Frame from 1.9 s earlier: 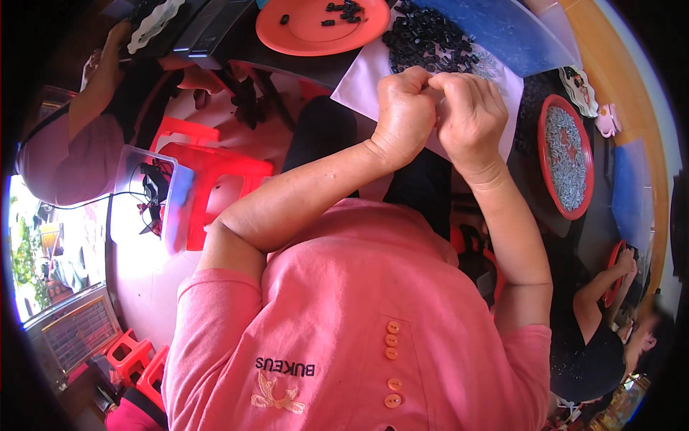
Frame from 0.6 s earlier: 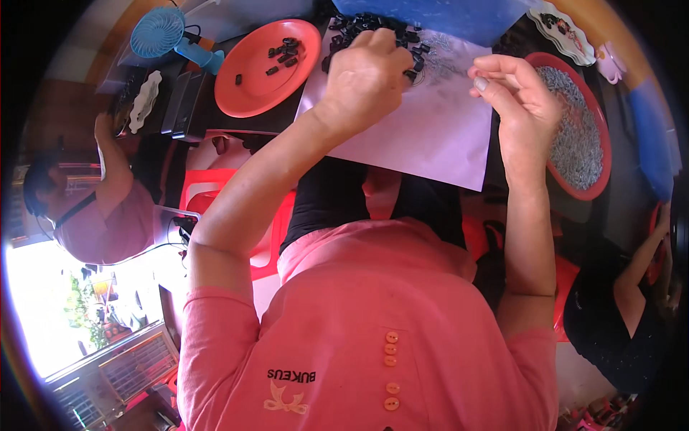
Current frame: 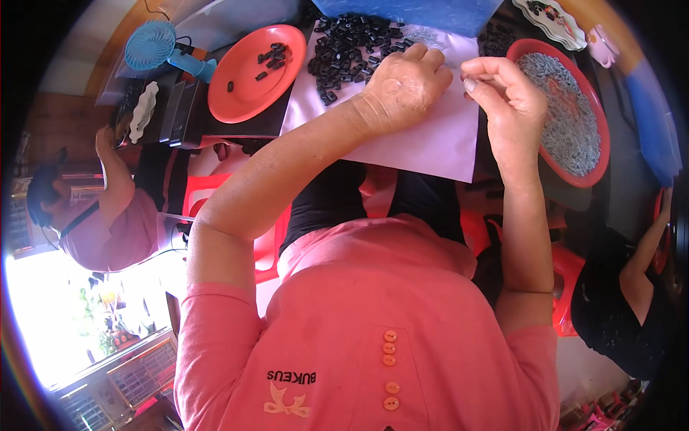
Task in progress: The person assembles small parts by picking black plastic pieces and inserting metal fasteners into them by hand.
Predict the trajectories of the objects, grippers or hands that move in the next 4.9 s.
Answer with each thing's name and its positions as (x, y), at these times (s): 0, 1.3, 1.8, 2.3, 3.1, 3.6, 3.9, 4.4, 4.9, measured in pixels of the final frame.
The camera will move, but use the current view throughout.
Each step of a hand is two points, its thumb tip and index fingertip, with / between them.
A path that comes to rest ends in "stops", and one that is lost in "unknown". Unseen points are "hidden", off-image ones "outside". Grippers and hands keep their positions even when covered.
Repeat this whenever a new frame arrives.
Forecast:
small black plastic piece: hidden hidden hidden (400, 86) (388, 83) (375, 88) (391, 99) (387, 119) (383, 139)
small metal spring fastener: hidden (444, 63) (422, 53) (415, 85) (384, 84) hidden hidden hidden hidden
left hand: (436, 91)/(436, 83) (426, 85)/(426, 78) (415, 59)/(413, 63) (394, 80)/(395, 81) (372, 83)/(385, 92) (369, 88)/(381, 97) (374, 98)/(386, 105) (379, 109)/(385, 114) (382, 145)/(385, 143)
right hand: (472, 81)/(467, 66) (459, 76)/(450, 61) (432, 59)/(427, 51) (419, 87)/(423, 80) (389, 88)/(392, 80) (388, 103)/(382, 94) (400, 101)/(396, 94) (394, 117)/(388, 105) (356, 78)/(354, 80)

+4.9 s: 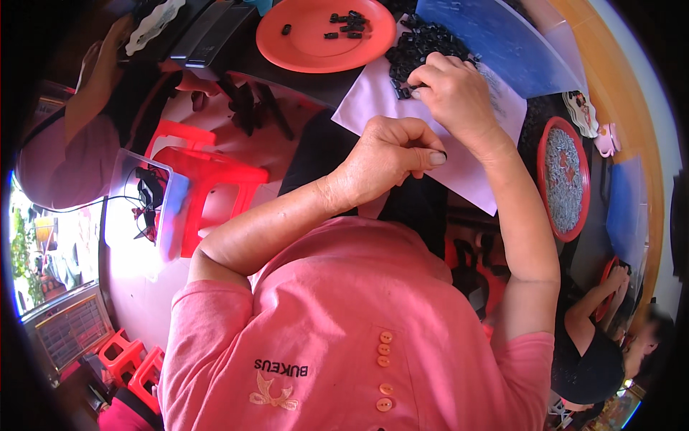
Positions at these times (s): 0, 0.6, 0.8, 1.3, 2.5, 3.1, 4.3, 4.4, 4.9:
small black plastic piece: (444, 154) hidden hidden hidden (449, 94) (454, 100) hidden hidden hidden
small black plastic piece: (412, 89) hidden hidden hidden (453, 91) (457, 101) hidden hidden hidden
left hand: (442, 159)/(441, 158) (414, 55)/(421, 61) (426, 66)/(433, 75) (433, 81)/(440, 90) (444, 97)/(448, 101) (448, 103)/(449, 104) stops
right hand: (423, 84)/(419, 85) (412, 111)/(409, 108) (413, 117)/(412, 112) (426, 132)/(424, 126) (461, 93)/(458, 71) (469, 96)/(458, 83) (462, 105)/(451, 91) (462, 108)/(452, 95) (455, 109)/(444, 96)

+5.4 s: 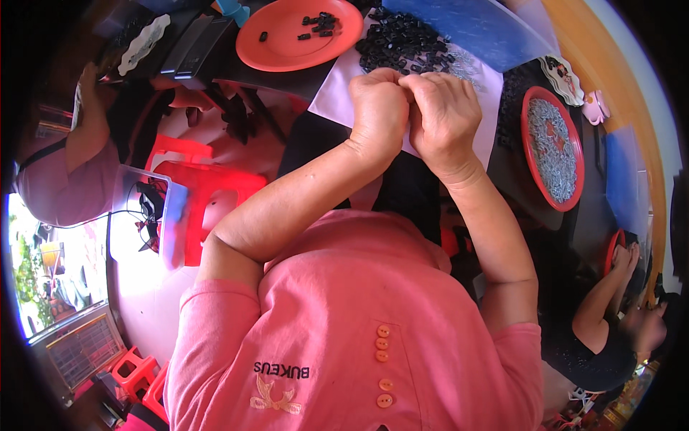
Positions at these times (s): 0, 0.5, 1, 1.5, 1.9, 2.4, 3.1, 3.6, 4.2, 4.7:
small metal spring fastener: hidden hidden hidden hidden hidden hidden hidden (483, 67) (472, 59) (466, 66)
left hand: (404, 88)/(415, 88) (398, 65)/(400, 69) (347, 181)/(348, 181) (373, 226)/(363, 222) (392, 210)/(387, 208) (346, 208)/(337, 207) (443, 93)/(448, 85) (477, 63)/(475, 67) (440, 62)/(436, 59) (450, 71)/(449, 68)
right hand: (414, 94)/(409, 79) (437, 91)/(437, 57) (497, 92)/(499, 81) (483, 110)/(479, 97) (477, 115)/(478, 102) (489, 89)/(487, 79) (497, 90)/(498, 82) (489, 72)/(486, 60) (477, 62)/(473, 55) (472, 69)/(470, 66)

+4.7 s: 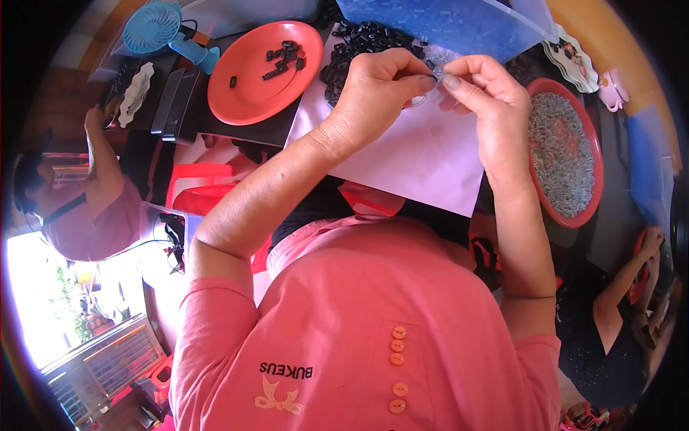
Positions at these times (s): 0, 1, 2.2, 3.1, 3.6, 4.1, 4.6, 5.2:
small black plastic piece: (434, 79) hidden (390, 110) (384, 88) (391, 89) (393, 97) (394, 95) hidden
small black plastic piece: hidden hidden hidden (383, 82) (390, 83) (395, 94) (395, 92) hidden
left hand: (426, 82)/(425, 79) (411, 110)/(412, 116) (391, 118)/(390, 116) (383, 95)/(384, 94) (389, 95)/(391, 93) (390, 100)/(392, 97) (392, 103)/(392, 100) (402, 102)/(400, 102)
right hand: (449, 78)/(446, 74) (422, 123)/(414, 104) (402, 61)/(397, 56) (394, 80)/(382, 73) (400, 79)/(391, 72) (405, 86)/(390, 83) (408, 89)/(386, 78) (416, 96)/(393, 89)

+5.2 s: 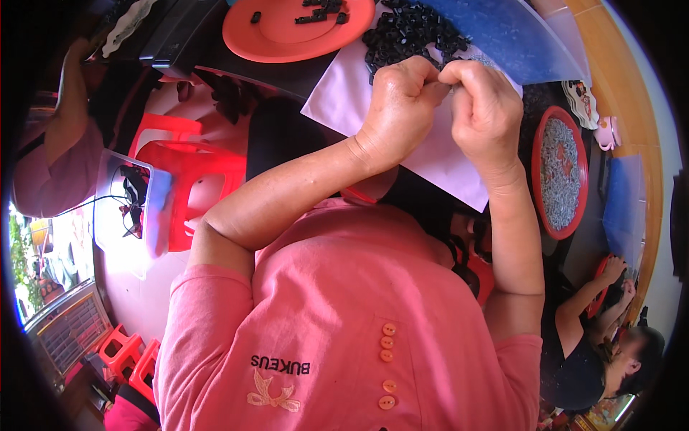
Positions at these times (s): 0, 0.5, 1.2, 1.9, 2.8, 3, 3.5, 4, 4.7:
left hand: (442, 88)/(439, 88) (444, 91)/(440, 91) (448, 91)/(446, 92) (448, 97)/(444, 99) (431, 89)/(444, 92) (431, 97)/(445, 104) (448, 86)/(450, 92) (452, 97)/(453, 101) (453, 97)/(453, 98)
right hand: (464, 88)/(451, 74) (459, 93)/(450, 87) (481, 87)/(473, 76) (459, 99)/(452, 92) (445, 102)/(450, 81) (445, 109)/(450, 91) (465, 98)/(463, 78) (482, 97)/(471, 83) (482, 99)/(474, 86)

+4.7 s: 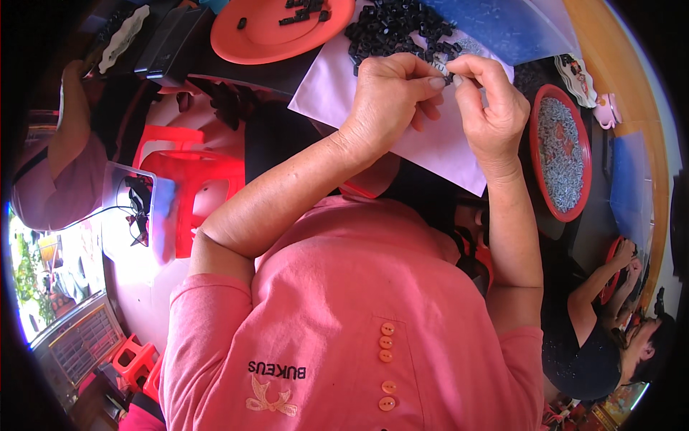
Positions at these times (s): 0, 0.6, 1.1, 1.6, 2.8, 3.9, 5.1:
left hand: (440, 82)/(441, 83) (440, 86)/(440, 88) (435, 80)/(437, 83) (434, 74)/(439, 84) (437, 94)/(437, 95) (433, 87)/(432, 88) (417, 73)/(433, 74)
right hand: (469, 80)/(458, 67) (464, 85)/(452, 73) (451, 84)/(439, 67) (452, 91)/(440, 70) (463, 85)/(445, 71) (452, 89)/(436, 84) (426, 82)/(425, 62)

